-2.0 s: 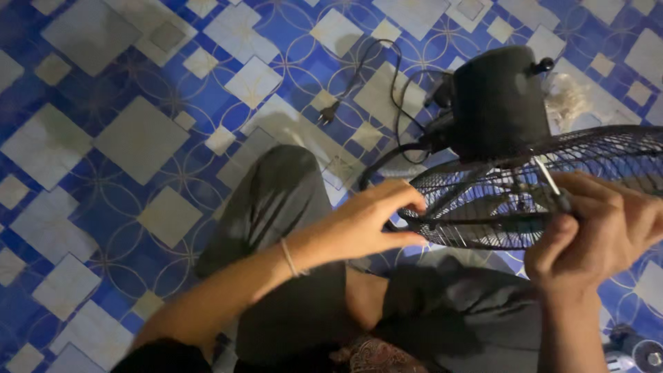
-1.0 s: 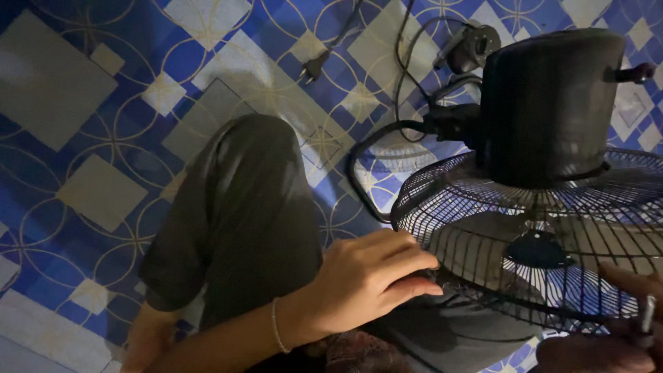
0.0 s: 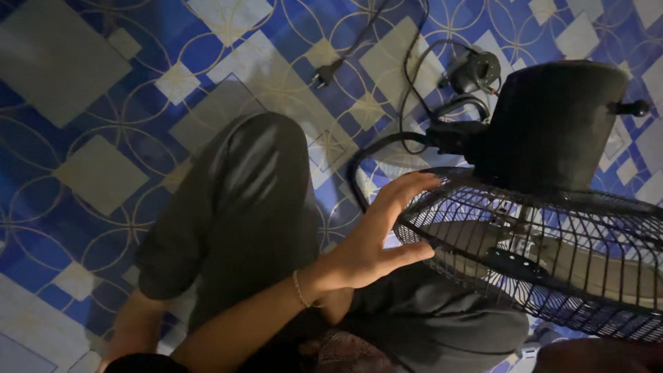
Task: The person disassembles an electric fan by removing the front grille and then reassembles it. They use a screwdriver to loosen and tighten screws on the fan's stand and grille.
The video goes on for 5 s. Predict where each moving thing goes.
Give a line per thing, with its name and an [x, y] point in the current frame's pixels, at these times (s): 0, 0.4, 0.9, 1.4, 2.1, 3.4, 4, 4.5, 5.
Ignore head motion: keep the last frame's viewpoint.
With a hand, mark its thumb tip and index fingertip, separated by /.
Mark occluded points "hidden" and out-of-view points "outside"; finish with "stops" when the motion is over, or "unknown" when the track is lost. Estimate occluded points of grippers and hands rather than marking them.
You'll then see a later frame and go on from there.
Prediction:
black electric fan with teal blades: [534, 202] [532, 198] [538, 193] [532, 208] [534, 214] [548, 205] [525, 172] [528, 174] [505, 160]
black-handled screwdriver: hidden hidden hidden hidden outside hidden hidden [545, 242] [514, 228]
left hand: [432, 255]/[435, 182] [432, 246]/[434, 186] [437, 247]/[437, 185] [432, 238]/[440, 185] [423, 231]/[423, 201] [427, 169]/[424, 156] [444, 252]/[438, 167] [447, 247]/[455, 167] [403, 227]/[423, 126]
right hand: outside/[650, 305] outside/[652, 298] outside/[655, 290] outside outside outside [545, 228]/[545, 206] [540, 237]/[543, 217] [527, 223]/[514, 202]

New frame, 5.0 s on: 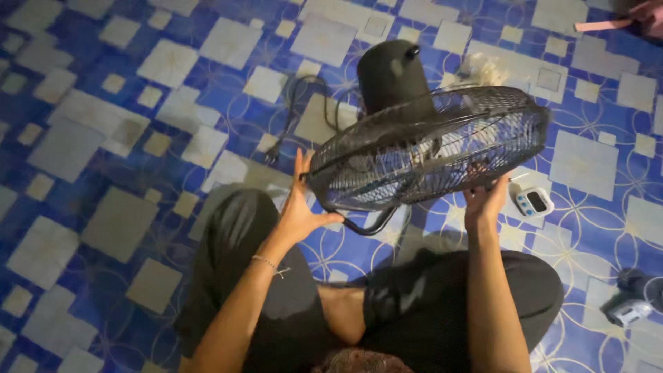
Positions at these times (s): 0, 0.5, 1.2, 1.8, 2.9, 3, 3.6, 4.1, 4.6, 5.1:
black electric fan with teal blades: [414, 135] [419, 143] [372, 110] [340, 117] [322, 116] [323, 117] [336, 119] [312, 122] [333, 116] [358, 94]
black-handled screwdriver: [508, 181] [523, 174] [576, 107] [473, 97] [476, 167] [482, 168] [573, 139] [508, 111] [516, 100] [519, 98]
left hand: [343, 218]/[296, 146] [355, 223]/[344, 180] [279, 142]/[297, 135] [257, 134]/[285, 141] [234, 129]/[267, 130] [233, 129]/[267, 130] [220, 131]/[243, 123] [201, 139]/[226, 132] [224, 87]/[254, 106] [240, 157]/[287, 166]
right hand: [508, 170]/[494, 161] [507, 171]/[489, 160] [487, 117]/[527, 121] [427, 117]/[456, 115] [465, 170]/[452, 181] [467, 168]/[455, 180] [481, 154]/[484, 176] [428, 121]/[443, 144] [490, 91]/[475, 116] [511, 77]/[492, 104]

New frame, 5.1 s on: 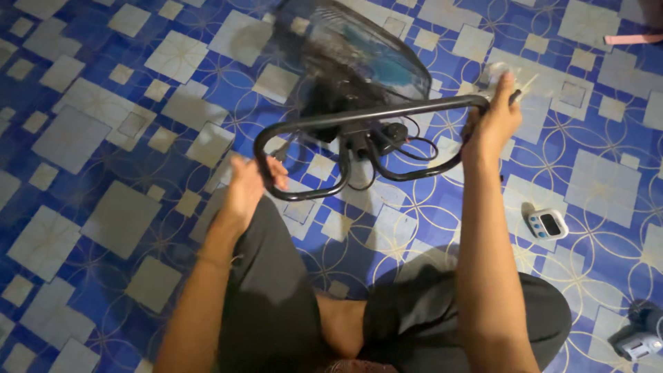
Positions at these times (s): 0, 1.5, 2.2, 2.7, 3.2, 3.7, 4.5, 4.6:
black electric fan with teal blades: [352, 93] [368, 114] [358, 115] [363, 106] [379, 99] stops
black-handled screwdriver: [516, 95] [418, 220] [428, 217] stops
small black plastic clip: [486, 197] [486, 197] [486, 197] [486, 197] [487, 188] [506, 169] [419, 188] [421, 188]
left hand: [233, 155]/[281, 165] [384, 96]/[354, 113] [423, 127]/[386, 125] [431, 129]/[392, 129] [441, 120]/[385, 136] [453, 168]/[460, 142] [390, 211]/[400, 205] [390, 210]/[401, 205]
right hand: [511, 77]/[492, 104] [425, 207]/[425, 210] [424, 218]/[434, 217] [489, 207]/[500, 202] [468, 198]/[484, 191] [476, 186]/[495, 178] [440, 206]/[456, 197] [426, 209]/[442, 200]

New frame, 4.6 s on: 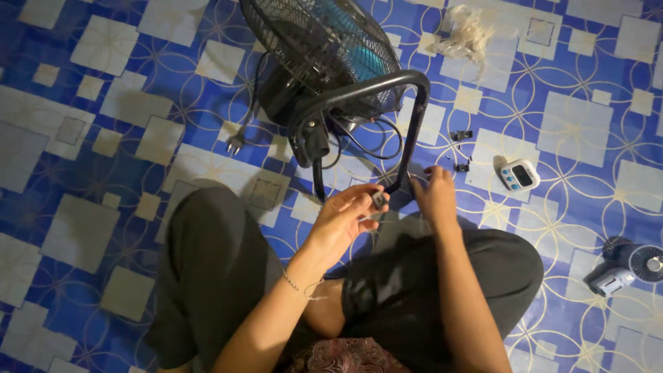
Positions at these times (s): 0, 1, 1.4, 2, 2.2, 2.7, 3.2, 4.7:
black-handled screwdriver: [412, 184] [398, 201] [388, 215] [388, 220] [390, 221] [403, 209] [392, 231] [451, 180]
small black plastic clip: [379, 199] [365, 206] [362, 200] [362, 201] [360, 202] [358, 204] [358, 210] [360, 193]
left hand: [366, 198]/[378, 189] [355, 201]/[369, 198] [350, 195]/[362, 192] [352, 197]/[361, 190] [351, 198]/[358, 196] [344, 198]/[355, 200] [347, 205]/[358, 208] [370, 202]/[364, 177]
right hand: [411, 180]/[427, 169] [399, 201]/[403, 196] [386, 215]/[392, 210] [386, 221]/[391, 222] [385, 220]/[391, 219] [402, 208]/[407, 209] [384, 230]/[375, 200] [439, 171]/[459, 170]

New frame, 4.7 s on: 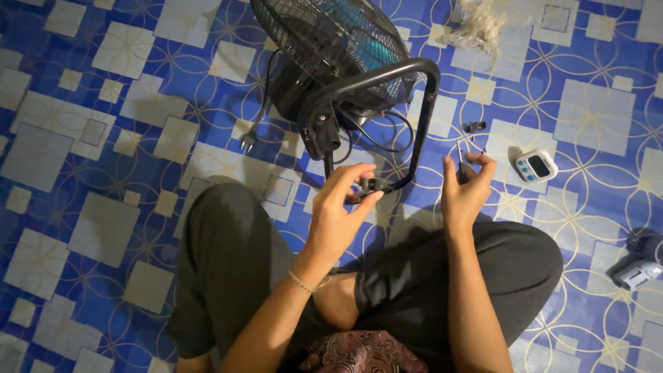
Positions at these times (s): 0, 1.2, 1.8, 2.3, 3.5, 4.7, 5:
black-handled screwdriver: [462, 171] [451, 197] [394, 182] [350, 153] [347, 144] [513, 157] [496, 147]
small black plastic clip: [368, 185] [376, 185] [330, 176] [328, 156] [317, 140] [307, 128] [313, 130]
left hand: [378, 194]/[371, 168] [387, 193]/[375, 171] [326, 179]/[326, 163] [323, 167]/[317, 152] [311, 151]/[300, 128] [307, 140]/[303, 132] [312, 143]/[308, 135]
right hand: [450, 161]/[471, 160] [446, 195]/[456, 182] [389, 187]/[390, 170] [330, 167]/[333, 146] [329, 147]/[330, 136] [503, 148]/[506, 142] [495, 147]/[500, 147]

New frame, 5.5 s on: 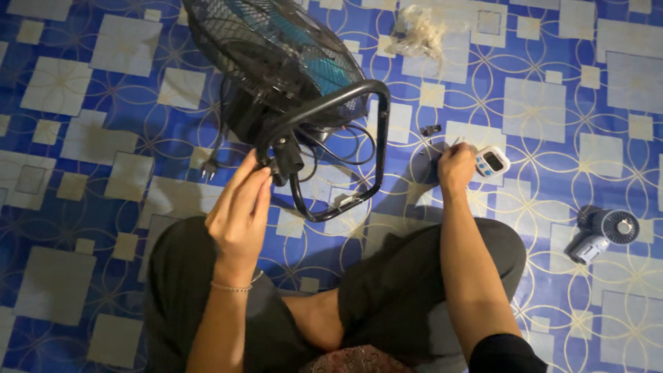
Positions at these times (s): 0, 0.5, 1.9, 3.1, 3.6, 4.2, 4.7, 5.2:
black-handled screwdriver: [451, 151] [453, 162] [296, 171] [304, 167] [297, 172] [311, 175] [302, 208] [299, 207]
right hand: [450, 149]/[452, 150] [434, 158]/[436, 164] [275, 178]/[281, 176] [281, 170]/[289, 171] [279, 172]/[287, 170] [298, 180]/[296, 166] [299, 211]/[299, 199] [296, 211]/[297, 200]

